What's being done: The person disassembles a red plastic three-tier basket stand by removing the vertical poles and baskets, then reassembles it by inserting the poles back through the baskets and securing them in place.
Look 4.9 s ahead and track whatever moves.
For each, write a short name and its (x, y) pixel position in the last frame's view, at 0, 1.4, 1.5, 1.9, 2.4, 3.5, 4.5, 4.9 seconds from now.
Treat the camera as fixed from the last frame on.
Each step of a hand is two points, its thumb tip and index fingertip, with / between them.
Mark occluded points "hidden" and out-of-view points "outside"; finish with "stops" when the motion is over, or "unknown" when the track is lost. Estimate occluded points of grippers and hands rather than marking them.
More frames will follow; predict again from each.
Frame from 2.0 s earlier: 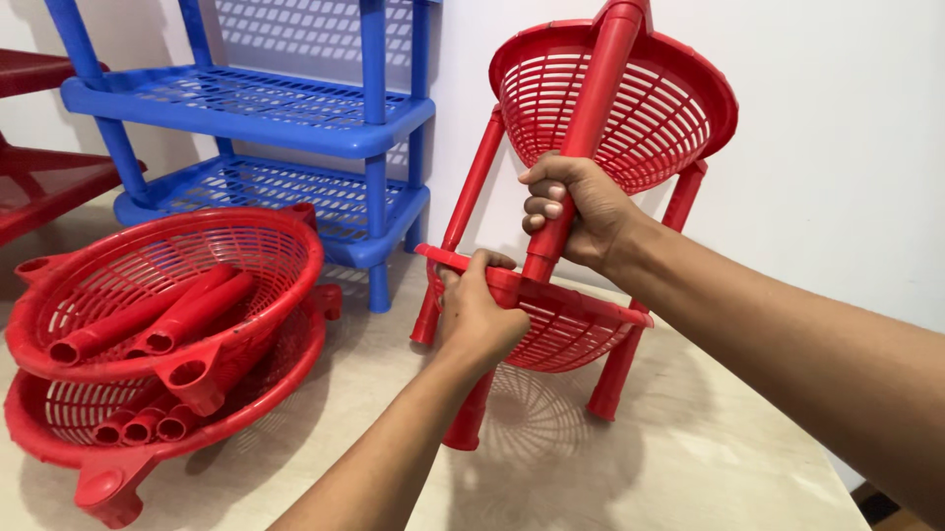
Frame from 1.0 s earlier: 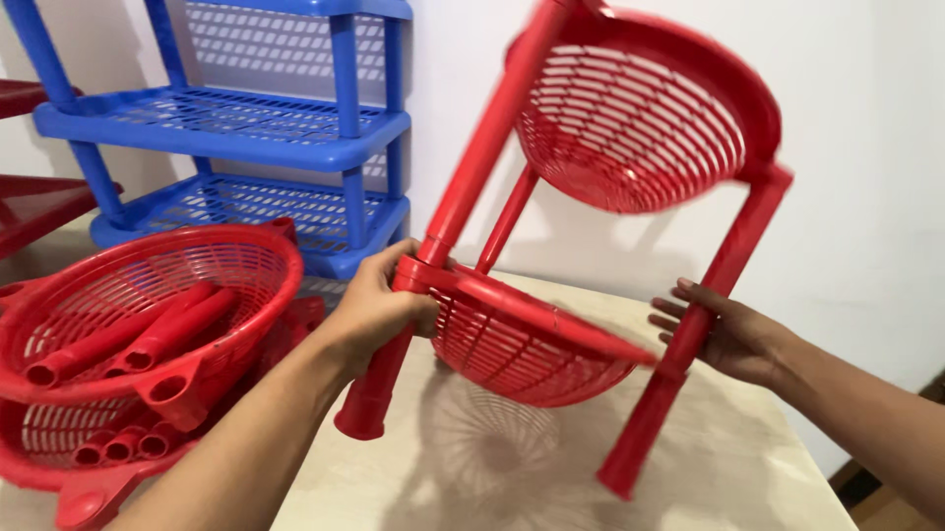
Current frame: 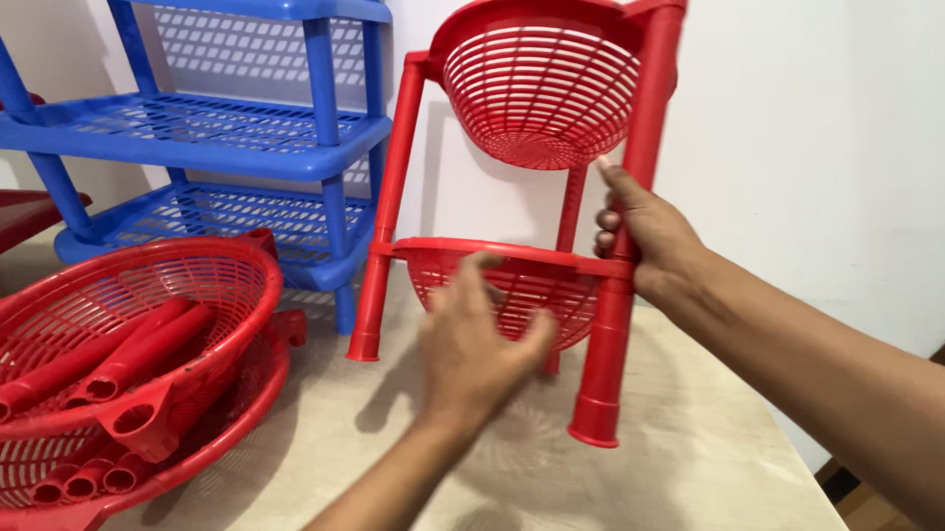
red perforated basket with long poles: (543, 81) (515, 118) (507, 118) (534, 114) (547, 121) (583, 115) (569, 102) (530, 122)
red perforated basket with short legs: (509, 292) (477, 337) (470, 337) (475, 342) (474, 349) (463, 355) (471, 296) (470, 276)
red plastic pole: (644, 140) (520, 160) (519, 155) (508, 152) (519, 150) (513, 148) (584, 153) (589, 193)
red plastic pole: (571, 207) (595, 203) (587, 202) (610, 204) (622, 222) (669, 225) (645, 185) (618, 204)
left hand: (538, 319)/(491, 262) (532, 290)/(504, 267) (533, 291)/(506, 264) (514, 291)/(454, 277) (515, 313)/(482, 285) (485, 320)/(472, 282) (495, 362)/(466, 316) (425, 343)/(419, 299)
right hand: (600, 158)/(617, 202) (471, 171)/(500, 199) (469, 168)/(497, 197) (460, 167)/(477, 193) (467, 167)/(486, 192) (468, 176)/(487, 189) (534, 179)/(577, 184) (549, 247)/(581, 263)

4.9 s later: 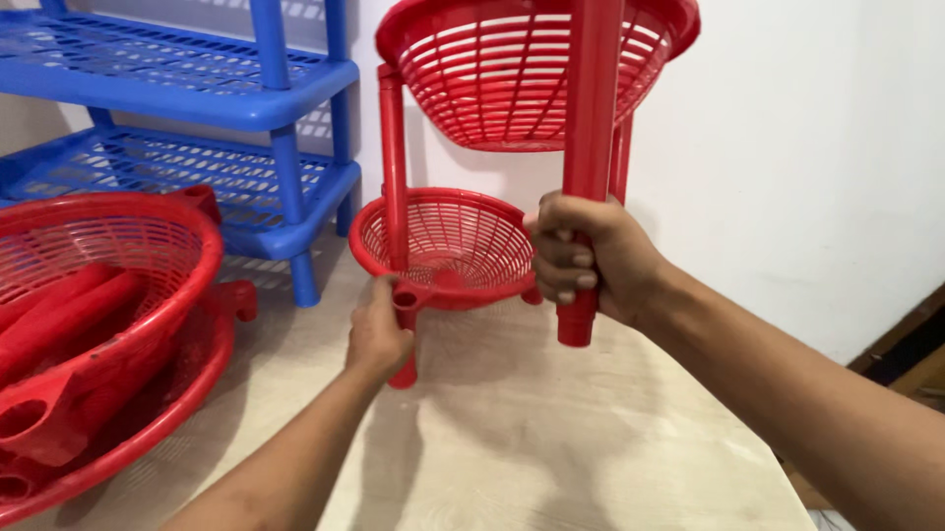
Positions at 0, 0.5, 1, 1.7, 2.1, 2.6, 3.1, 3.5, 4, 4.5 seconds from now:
red perforated basket with long poles: (524, 66) (467, 45) (341, 182) (320, 384) (307, 477) (296, 505) (324, 468) (327, 456) (336, 449) (348, 448)
red perforated basket with short legs: (447, 248) outside stops
red plastic pole: (588, 155) (607, 164) (570, 233) (568, 379) (569, 386) (499, 372) (478, 346) (477, 326) (526, 352) (539, 335)
red plastic pole: (620, 170) hidden hidden (470, 274) (420, 314) hidden hidden hidden (499, 384) (454, 365)
left hand: (401, 315)/(396, 267) (369, 320)/(347, 293) (231, 398)/(247, 387) (226, 210)/(349, 299) (258, 318)/(214, 199) (197, 298)/(256, 313) (258, 254)/(294, 274) (255, 252)/(271, 247) (270, 237)/(316, 287) (289, 238)/(319, 253)
right hand: (539, 216)/(574, 235) (562, 284)/(616, 284) (587, 357)/(626, 336) (603, 466)/(651, 420) (583, 476)/(640, 430) (407, 457)/(431, 426) (423, 381)/(408, 355) (400, 378)/(419, 316) (431, 385)/(462, 374) (443, 358)/(466, 310)

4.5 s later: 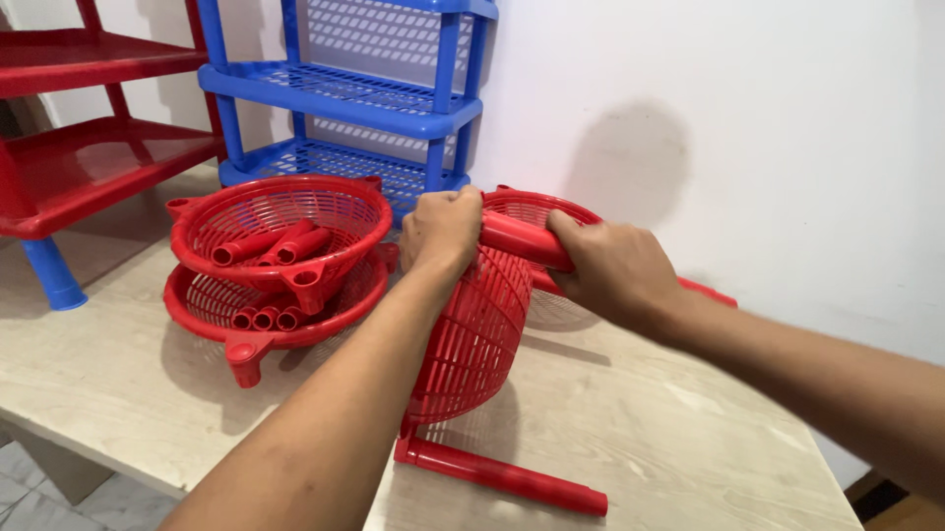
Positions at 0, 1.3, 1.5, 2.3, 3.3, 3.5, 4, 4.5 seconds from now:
red perforated basket with long poles: (472, 327) (470, 327) (466, 329) (474, 330) (466, 322) (462, 320) (457, 314) (464, 322)
red plastic pole: (605, 263) (591, 266) (562, 267) (544, 270) (578, 333) (609, 415) (622, 396) (599, 342)
red plastic pole: (546, 282) (558, 285) (555, 282) (551, 285) (574, 288) (561, 290) (562, 284) (563, 297)
left hand: (463, 187)/(467, 205) (456, 189)/(467, 210) (458, 188)/(466, 205) (463, 194)/(475, 213) (442, 185)/(457, 212) (441, 188)/(457, 220) (458, 180)/(457, 189) (468, 184)/(487, 240)
right hand: (541, 273)/(558, 245) (537, 214)/(547, 260) (547, 281)/(521, 290) (549, 270)/(557, 237) (583, 347)/(612, 331) (611, 412)/(621, 407) (622, 427)/(626, 389) (589, 385)/(597, 361)

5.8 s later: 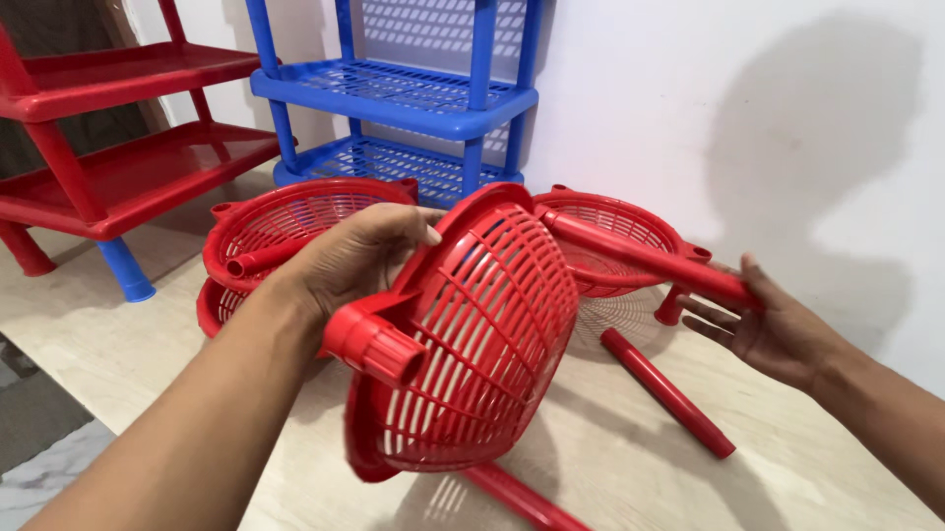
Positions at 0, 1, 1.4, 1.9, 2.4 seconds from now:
red perforated basket with long poles: (472, 336) (453, 357) (461, 380) stops
red plastic pole: (653, 261) (623, 237) (647, 274) (630, 273) (612, 255)
left hand: (427, 241)/(477, 230) (471, 257)/(473, 255) (510, 201)/(465, 189) (489, 191)/(480, 222) (483, 185)/(486, 220)
right hand: (747, 256)/(703, 269) (696, 242)/(669, 242) (580, 261)/(582, 257) (566, 299)/(577, 290) (546, 271)/(570, 252)

